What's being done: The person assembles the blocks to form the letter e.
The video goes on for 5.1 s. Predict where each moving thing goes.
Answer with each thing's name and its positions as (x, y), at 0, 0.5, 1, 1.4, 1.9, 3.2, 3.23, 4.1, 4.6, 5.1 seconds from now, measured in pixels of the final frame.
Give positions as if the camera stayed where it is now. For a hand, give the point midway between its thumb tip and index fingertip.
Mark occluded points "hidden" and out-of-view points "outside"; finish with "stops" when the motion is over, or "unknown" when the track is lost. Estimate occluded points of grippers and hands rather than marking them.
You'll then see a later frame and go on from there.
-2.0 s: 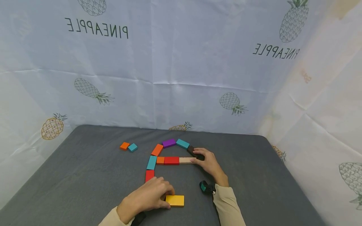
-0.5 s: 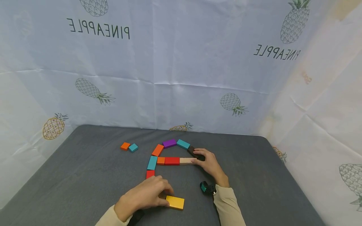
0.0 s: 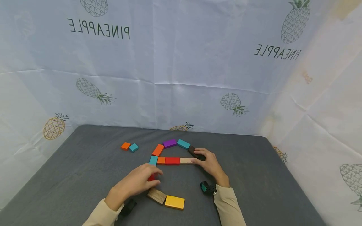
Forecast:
small teal square block: (134, 148) (134, 148) (134, 148) (134, 148) (137, 155) (160, 173) (162, 174) (187, 196) (190, 203) (188, 204)
left hand: (159, 183) (145, 161) (134, 150) (133, 151) (136, 159) (161, 178) (162, 179) (189, 202) (192, 209) (191, 211)

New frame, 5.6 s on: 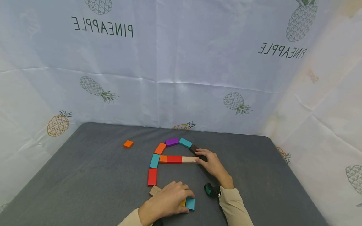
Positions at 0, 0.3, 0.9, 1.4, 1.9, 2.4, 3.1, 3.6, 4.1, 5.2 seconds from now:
small orange square block: (128, 144) (128, 144) (128, 144) (128, 144) (128, 144) (128, 144) (130, 145) (131, 146) (136, 148) (164, 161)
left hand: (192, 211) (190, 207) (181, 191) (171, 176) (157, 163) (145, 156) (133, 149) (132, 149) (137, 152) (166, 167)

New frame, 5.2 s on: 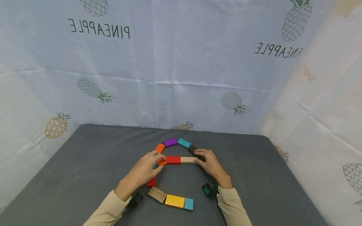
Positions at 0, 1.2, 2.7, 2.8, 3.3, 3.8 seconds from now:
small orange square block: (162, 162) (185, 184) (198, 206) stops
left hand: (164, 168) (188, 188) (199, 213) (199, 213) (195, 213) (190, 210)

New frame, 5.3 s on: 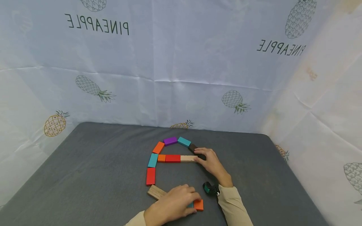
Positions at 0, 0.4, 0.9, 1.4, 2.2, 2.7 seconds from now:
left hand: (198, 212) (198, 212) (199, 211) (198, 211) (191, 210) unknown

